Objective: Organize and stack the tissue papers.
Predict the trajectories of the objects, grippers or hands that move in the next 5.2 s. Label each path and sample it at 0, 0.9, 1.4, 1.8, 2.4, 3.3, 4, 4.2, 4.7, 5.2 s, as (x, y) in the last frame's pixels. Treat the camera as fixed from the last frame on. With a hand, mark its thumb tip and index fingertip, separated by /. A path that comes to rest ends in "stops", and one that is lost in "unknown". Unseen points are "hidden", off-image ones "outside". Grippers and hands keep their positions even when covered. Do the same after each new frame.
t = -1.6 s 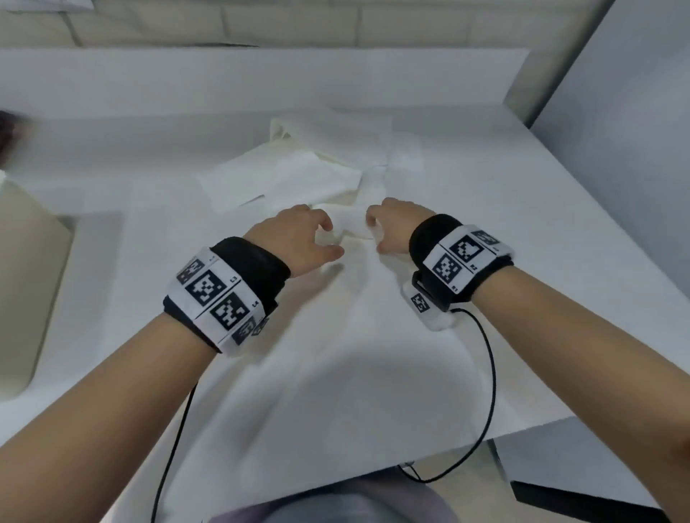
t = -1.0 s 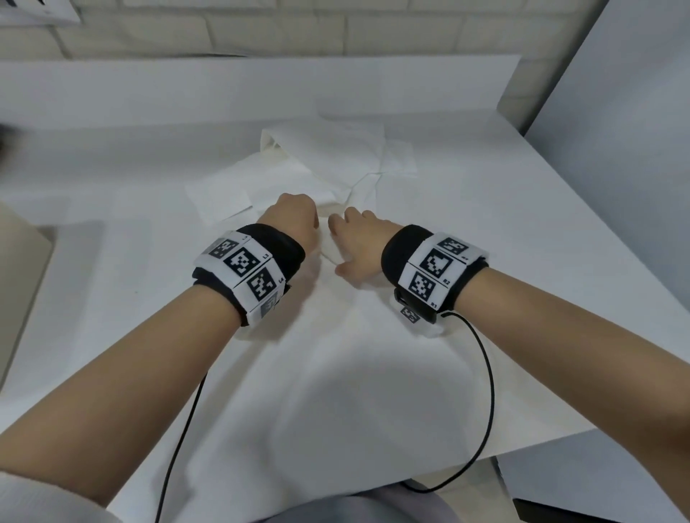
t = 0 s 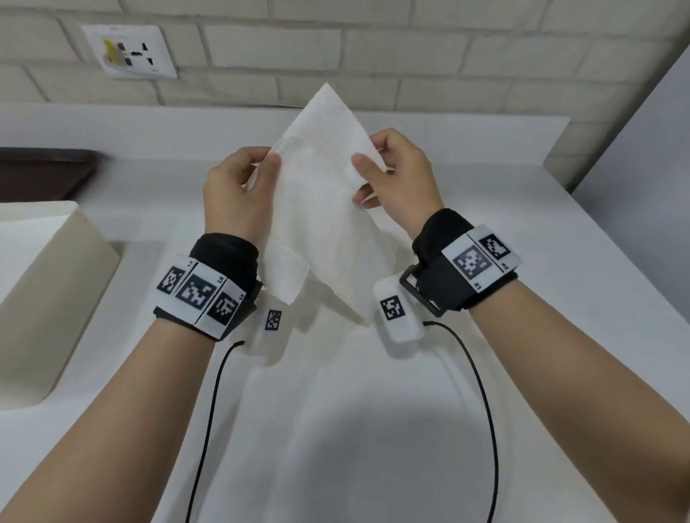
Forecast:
stack of white tissues: (321, 199) (312, 226) (286, 254) (227, 248) (217, 248) (253, 253) (250, 284) (251, 282) (240, 266) (261, 289)
left hand: (273, 151)/(282, 155) (269, 206)/(256, 219) (260, 213)/(269, 224) (213, 252)/(199, 232) (195, 263)/(189, 232) (217, 238)/(237, 231) (224, 261)/(224, 241) (224, 262)/(222, 241) (219, 263)/(219, 236) (224, 263)/(237, 246)
right hand: (358, 151)/(365, 157) (365, 177)/(354, 176) (305, 235)/(311, 221) (307, 276)/(302, 224) (298, 229)/(294, 227) (277, 234)/(269, 203) (320, 241)/(322, 214) (335, 232)/(330, 217) (356, 208)/(340, 205) (293, 158)/(259, 101)

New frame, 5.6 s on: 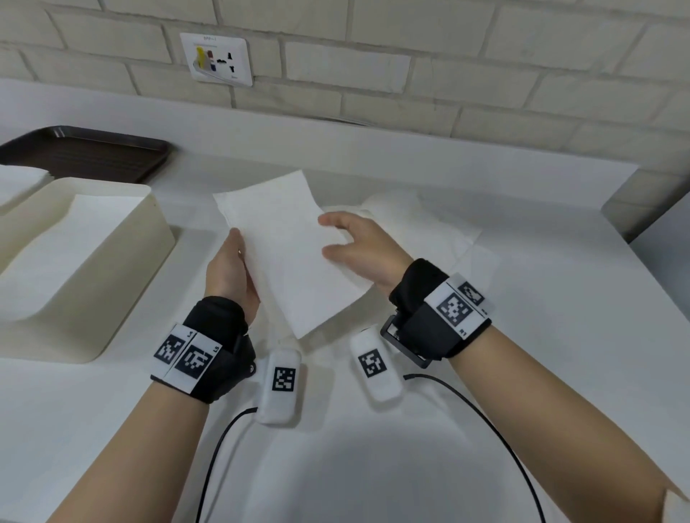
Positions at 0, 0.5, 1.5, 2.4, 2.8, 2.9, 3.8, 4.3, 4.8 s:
stack of white tissues: (289, 257) (282, 271) (282, 271) (269, 258) (290, 236) (296, 243) (271, 268) (226, 264) (220, 268)
left hand: (244, 230)/(262, 226) (261, 254)/(260, 238) (252, 254)/(261, 238) (238, 234)/(252, 229) (264, 205)/(275, 203) (265, 208)/(284, 207) (241, 225)/(264, 217) (207, 231)/(209, 214) (218, 269)/(201, 244)
right hand: (325, 247)/(316, 215) (355, 273)/(369, 241) (355, 253)/(355, 266) (385, 137)/(376, 140) (348, 140)/(349, 145) (335, 160)/(343, 166) (266, 183)/(271, 183) (231, 170)/(263, 139) (221, 260)/(239, 227)

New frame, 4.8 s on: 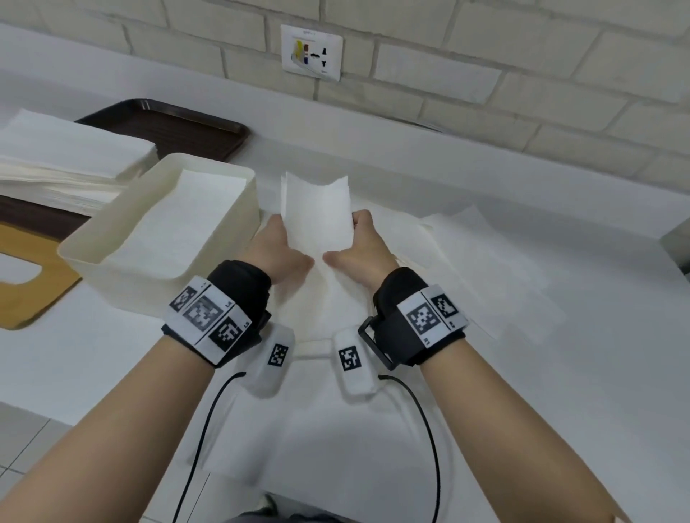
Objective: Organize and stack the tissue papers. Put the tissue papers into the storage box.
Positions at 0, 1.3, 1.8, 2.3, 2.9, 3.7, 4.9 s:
stack of white tissues: (318, 253) (321, 199) (323, 197) (325, 200) (327, 203) (319, 221) (279, 221)
left hand: (318, 255)/(298, 229) (301, 211)/(290, 174) (302, 214)/(291, 187) (297, 208)/(293, 192) (301, 200)/(274, 169) (301, 233)/(294, 213) (258, 229)/(240, 166)
right hand: (325, 247)/(340, 218) (337, 203)/(342, 183) (341, 198)/(373, 144) (334, 210)/(354, 179) (352, 198)/(351, 186) (371, 236)/(350, 220) (307, 179)/(298, 143)

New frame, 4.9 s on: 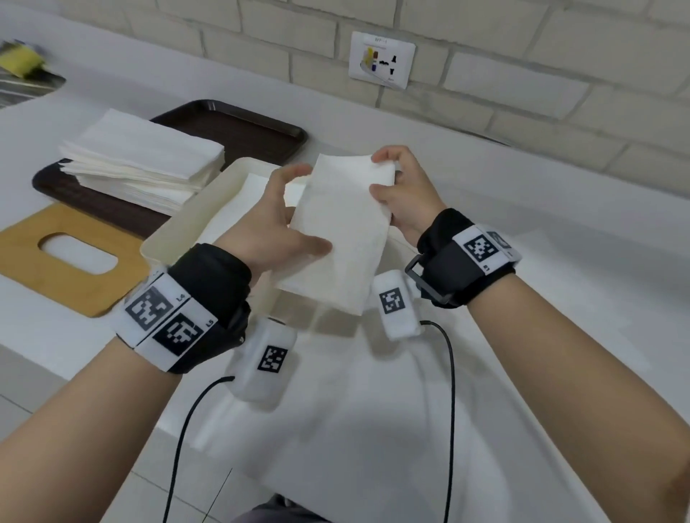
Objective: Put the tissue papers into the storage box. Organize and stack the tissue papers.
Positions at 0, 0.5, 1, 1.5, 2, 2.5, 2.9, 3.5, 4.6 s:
stack of white tissues: (340, 232) (254, 217) (256, 228) (254, 224) (243, 221) stops
stack of white tissues: (520, 272) (520, 272) (520, 272) (520, 272) (520, 272) (486, 261) (513, 288) (585, 303) (632, 298)
left hand: (329, 243)/(316, 178) (220, 233)/(238, 215) (224, 270)/(228, 236) (245, 244)/(257, 237) (349, 219)/(346, 220) (439, 264)/(436, 263) (447, 258)/(449, 225) (491, 230)/(496, 234) (470, 235)/(481, 255)
right hand: (376, 193)/(374, 157) (304, 174)/(287, 171) (298, 193)/(289, 192) (286, 196)/(289, 216) (422, 259)/(428, 241) (475, 277)/(466, 272) (487, 246)/(481, 251) (513, 246)/(532, 240) (555, 248)/(526, 251)

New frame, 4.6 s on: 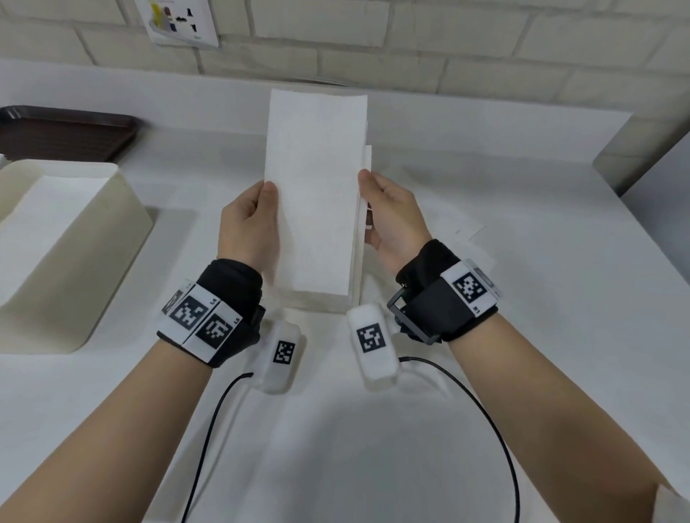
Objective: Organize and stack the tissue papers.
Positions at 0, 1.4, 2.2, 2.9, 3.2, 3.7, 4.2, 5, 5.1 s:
stack of white tissues: (316, 199) (319, 214) (323, 223) (247, 221) (235, 229) (246, 217) (251, 215) (293, 198) (293, 196)
left hand: (272, 183)/(291, 202) (282, 167)/(292, 168) (318, 165)/(285, 155) (232, 187)/(214, 168) (207, 209)/(198, 183) (223, 216)/(224, 183) (231, 209)/(234, 182) (255, 174)/(271, 151) (257, 176)/(274, 155)
right hand: (359, 175)/(337, 186) (333, 174)/(338, 173) (314, 180)/(361, 145) (333, 272)/(331, 245) (331, 274)/(312, 254) (363, 257)/(325, 236) (351, 256)/(336, 248) (324, 124)/(318, 125) (323, 124)/(317, 127)

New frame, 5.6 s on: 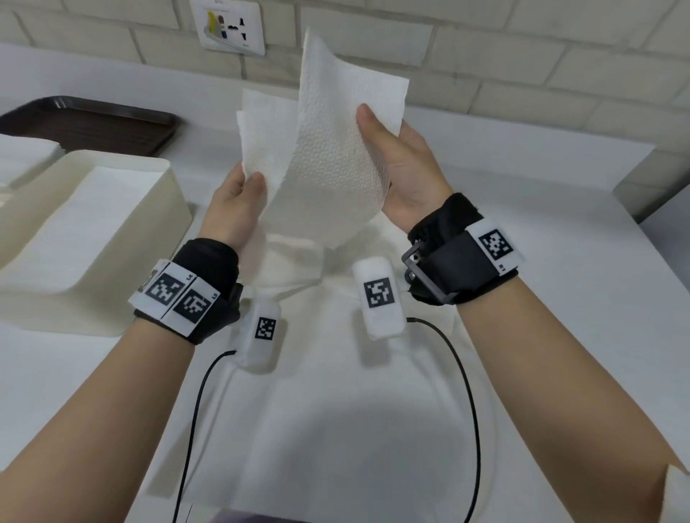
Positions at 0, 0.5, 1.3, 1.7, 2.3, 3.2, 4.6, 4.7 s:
stack of white tissues: (291, 189) (297, 201) (260, 166) (261, 157) (258, 189) (279, 206) (263, 179) (263, 161)
left hand: (261, 169)/(277, 158) (261, 158)/(275, 158) (244, 188)/(215, 143) (239, 176)/(212, 133) (231, 183)/(177, 137) (254, 192)/(225, 182) (248, 185)/(232, 155) (240, 170)/(231, 145)
right hand: (355, 118)/(340, 114) (317, 146)/(333, 136) (275, 178)/(287, 149) (277, 177)/(289, 150) (281, 189)/(280, 163) (300, 196)/(288, 167) (284, 188)/(289, 170) (286, 173)/(290, 154)

